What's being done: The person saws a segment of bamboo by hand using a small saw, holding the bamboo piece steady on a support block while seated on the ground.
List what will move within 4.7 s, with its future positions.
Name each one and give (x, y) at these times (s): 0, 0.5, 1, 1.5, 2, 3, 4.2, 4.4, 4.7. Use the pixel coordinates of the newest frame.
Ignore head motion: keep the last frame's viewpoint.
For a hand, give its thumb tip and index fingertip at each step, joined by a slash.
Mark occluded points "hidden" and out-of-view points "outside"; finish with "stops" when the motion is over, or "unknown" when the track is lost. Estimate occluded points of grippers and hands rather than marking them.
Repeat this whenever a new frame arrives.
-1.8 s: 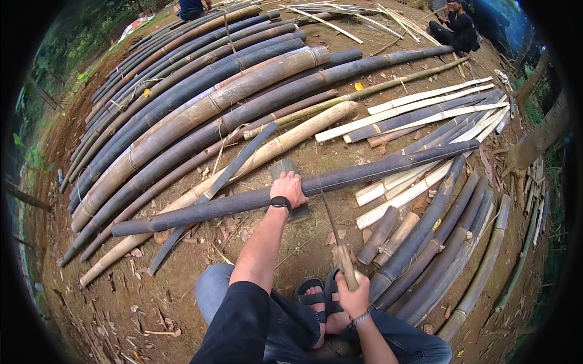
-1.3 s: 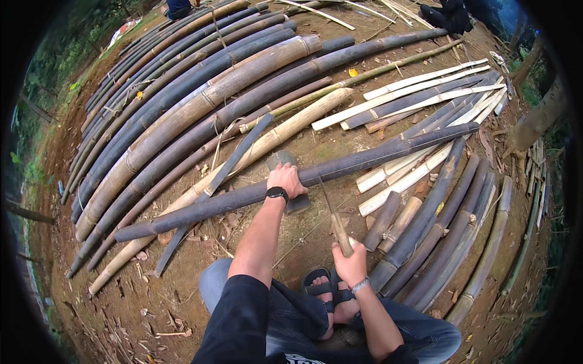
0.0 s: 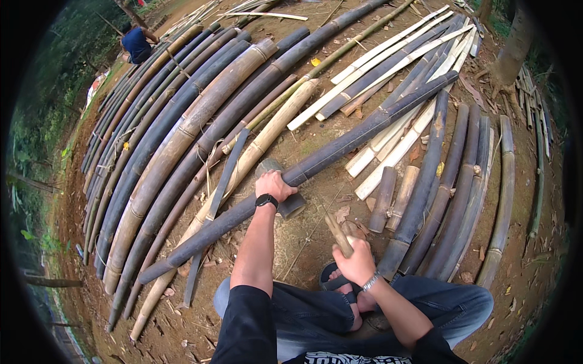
small hand saw with wooden handle: (332, 226) (329, 221) (331, 233) (332, 215) (347, 245) (347, 234) (332, 223) stops
long dark bamboo pole: (299, 175) (304, 172) (306, 170) (311, 164) (306, 171) (300, 170) (303, 179) (303, 174) (305, 174)
right hand: (333, 247)/(337, 245) (329, 246)/(333, 247) (335, 263)/(339, 262) (336, 250)/(339, 252) (351, 273)/(355, 270) (351, 255)/(355, 257) (334, 247)/(340, 252) (335, 240)/(341, 243) (335, 240)/(341, 245)

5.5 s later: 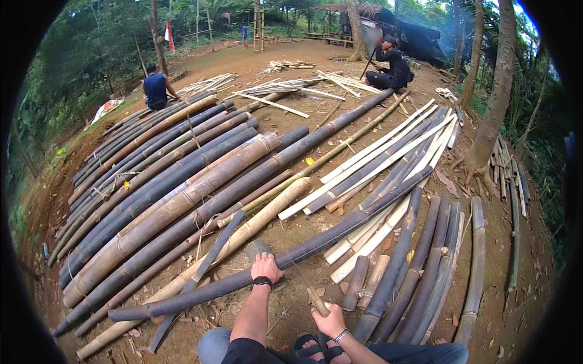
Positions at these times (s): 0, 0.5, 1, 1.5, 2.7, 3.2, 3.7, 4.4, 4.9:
long dark bamboo pole: (288, 259) (285, 262) (285, 262) (285, 264) (274, 260) (287, 251) (292, 249) (283, 258) (286, 257)
left hand: (283, 272)/(271, 260) (282, 272)/(271, 262) (279, 272)/(271, 262) (285, 275)/(273, 264) (213, 308)/(197, 290) (216, 308)/(195, 288) (242, 288)/(230, 262) (278, 265)/(272, 256) (283, 270)/(275, 260)

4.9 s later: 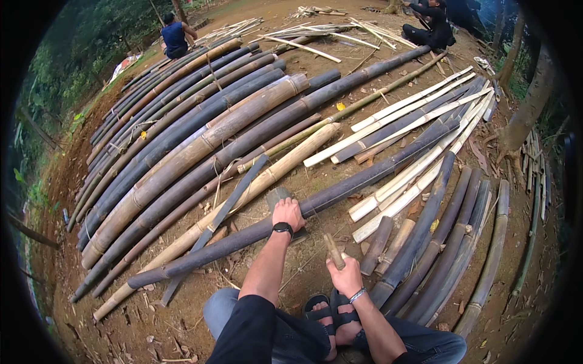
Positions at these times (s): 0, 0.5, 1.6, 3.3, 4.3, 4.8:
small hand saw with wooden handle: (331, 243) (329, 244) (340, 264) (315, 259) (347, 234) (349, 228)
long dark bamboo pole: (306, 208) (305, 209) (304, 213) (291, 220) (314, 198) (307, 205)
left hand: (301, 223)/(294, 211) (298, 221)/(293, 209) (304, 221)/(295, 209) (290, 236)/(275, 216) (269, 239)/(251, 224) (300, 222)/(285, 199)
right hand: (327, 260)/(333, 265) (328, 261)/(332, 263) (339, 286)/(342, 288) (319, 279)/(323, 280) (348, 249)/(350, 249) (351, 247)/(353, 247)

